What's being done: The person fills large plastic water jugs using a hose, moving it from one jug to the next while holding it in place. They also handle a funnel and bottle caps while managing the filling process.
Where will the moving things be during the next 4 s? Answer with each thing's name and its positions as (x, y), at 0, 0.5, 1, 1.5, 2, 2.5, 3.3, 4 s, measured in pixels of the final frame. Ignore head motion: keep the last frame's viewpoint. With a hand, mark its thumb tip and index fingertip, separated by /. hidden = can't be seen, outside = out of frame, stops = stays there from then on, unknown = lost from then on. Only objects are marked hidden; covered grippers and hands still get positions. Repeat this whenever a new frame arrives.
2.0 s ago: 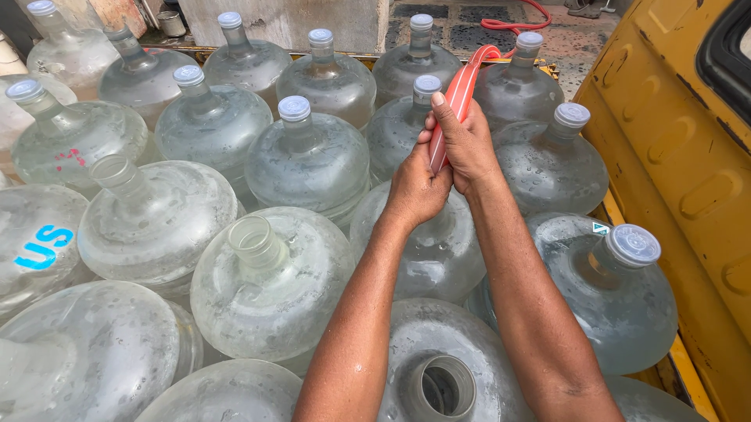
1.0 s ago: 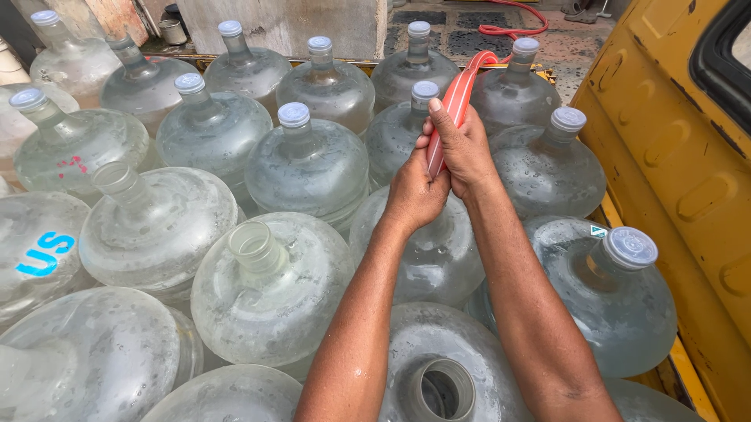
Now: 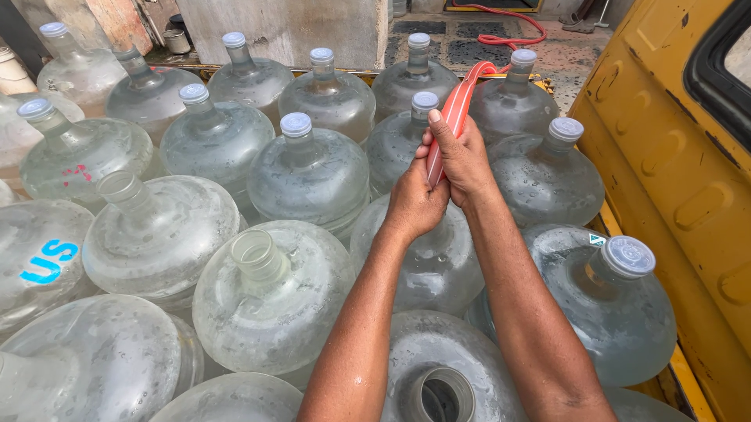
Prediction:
red hose with white stripes: (454, 110) (454, 112) (452, 112) (454, 113) (455, 113) (454, 113) (455, 113) (468, 122)
left hand: (448, 178)/(435, 149) (449, 178)/(436, 146) (448, 179)/(435, 147) (446, 179)/(435, 147) (447, 179)/(434, 148) (447, 180)/(435, 149) (446, 184)/(438, 150) (469, 176)/(443, 124)
right hand: (434, 112)/(438, 120) (435, 114)/(437, 123) (433, 114)/(436, 123) (434, 114)/(437, 121) (435, 115)/(436, 123) (434, 114)/(436, 122) (441, 114)/(436, 120) (487, 88)/(465, 101)

